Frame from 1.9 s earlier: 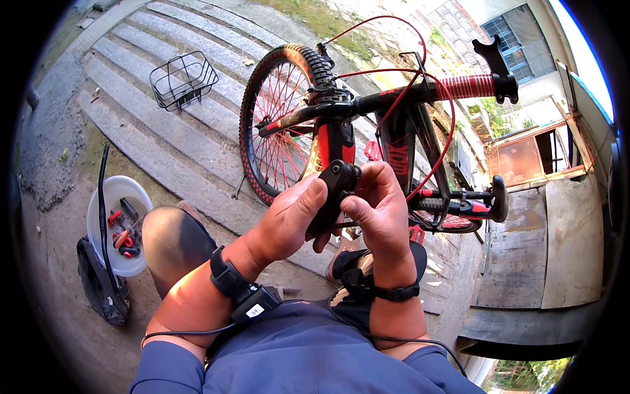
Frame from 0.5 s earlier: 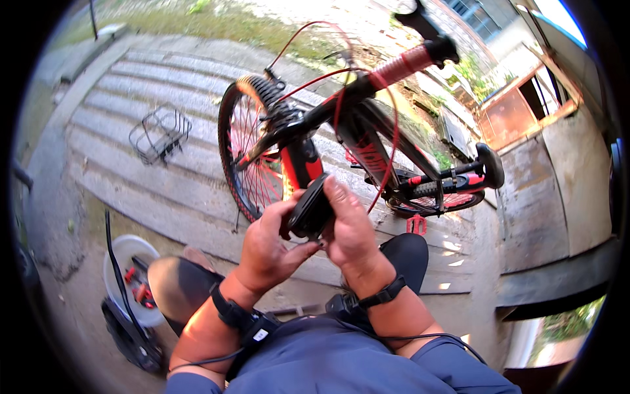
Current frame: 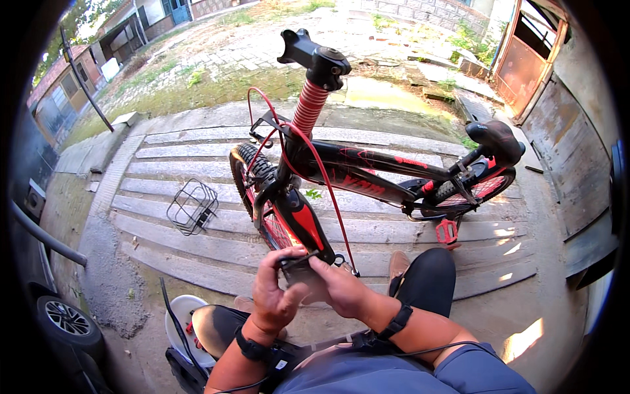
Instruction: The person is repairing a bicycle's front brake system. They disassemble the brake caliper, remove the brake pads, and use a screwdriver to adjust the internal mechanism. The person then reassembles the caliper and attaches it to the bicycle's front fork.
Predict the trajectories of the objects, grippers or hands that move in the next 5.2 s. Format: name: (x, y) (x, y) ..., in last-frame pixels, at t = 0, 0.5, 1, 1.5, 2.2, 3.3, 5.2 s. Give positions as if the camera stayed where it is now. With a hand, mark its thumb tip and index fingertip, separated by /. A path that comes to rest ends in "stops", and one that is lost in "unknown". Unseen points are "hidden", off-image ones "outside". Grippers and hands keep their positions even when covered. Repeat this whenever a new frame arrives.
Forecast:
black folding hex key multi-tool: (294, 266) (247, 139) (264, 97) (262, 90) (266, 90) (263, 85) (269, 107)
left hand: (307, 287)/(285, 250) (288, 167)/(255, 98) (285, 130)/(277, 56) (279, 123)/(282, 49) (281, 117)/(288, 51) (266, 105)/(289, 45) (313, 124)/(265, 77)
right hand: (311, 258)/(291, 274) (378, 192)/(361, 160) (340, 127)/(351, 60) (329, 113)/(332, 59) (316, 111)/(318, 65) stops

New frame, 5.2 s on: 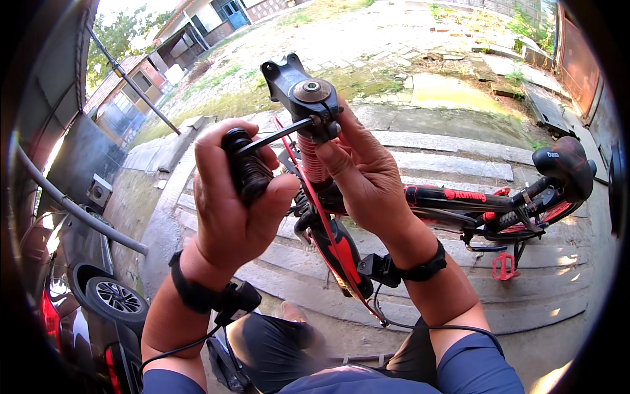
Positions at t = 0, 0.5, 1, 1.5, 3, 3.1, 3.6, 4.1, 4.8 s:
black folding hex key multi-tool: (247, 165) (261, 194) (257, 195) (254, 197) (209, 168) (202, 142) (210, 123) (215, 145) (224, 126)
left hand: (299, 181)/(246, 126) (265, 146)/(268, 138) (313, 209)/(236, 113) (248, 192)/(284, 162) (262, 188)/(245, 129) (262, 179)/(240, 107) (275, 181)/(247, 88) (283, 190)/(245, 81) (294, 193)/(228, 31)

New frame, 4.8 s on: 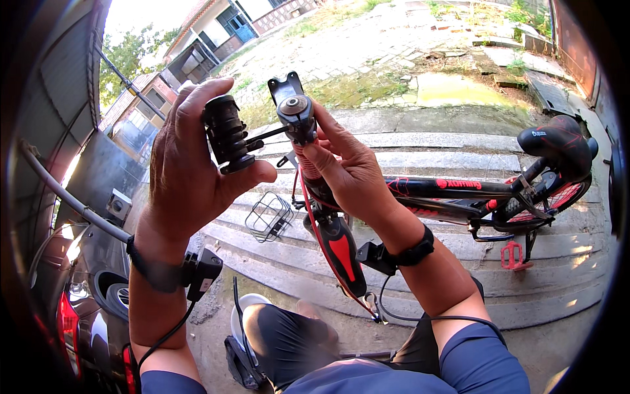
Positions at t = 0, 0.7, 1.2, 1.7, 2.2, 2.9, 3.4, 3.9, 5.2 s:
black folding hex key multi-tool: (227, 134) (223, 120) (226, 105) (226, 108) (236, 116) (242, 122) (241, 115) (248, 122) (247, 178)
left hand: (280, 179)/(224, 69) (274, 142)/(217, 62) (257, 106)/(225, 77) (234, 73)/(231, 80) (242, 51)/(243, 65) (254, 66)/(265, 98) (219, 122)/(242, 91) (273, 152)/(256, 96) (257, 209)/(237, 121)

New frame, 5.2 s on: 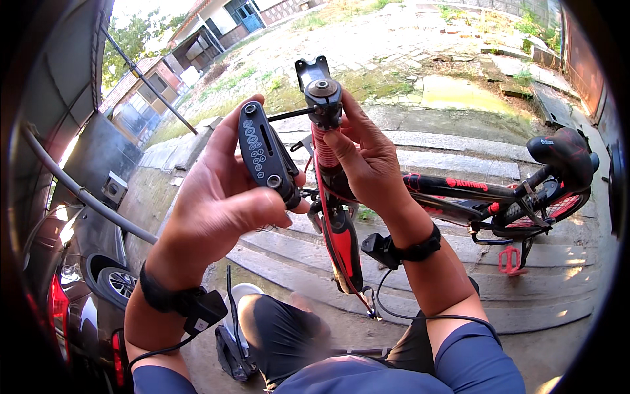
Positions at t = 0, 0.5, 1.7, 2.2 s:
black folding hex key multi-tool: (267, 155) (274, 159) (259, 82) (263, 82)
left hand: (282, 185)/(256, 98) (309, 211)/(275, 121) (283, 66)/(264, 94) (271, 53)/(269, 88)

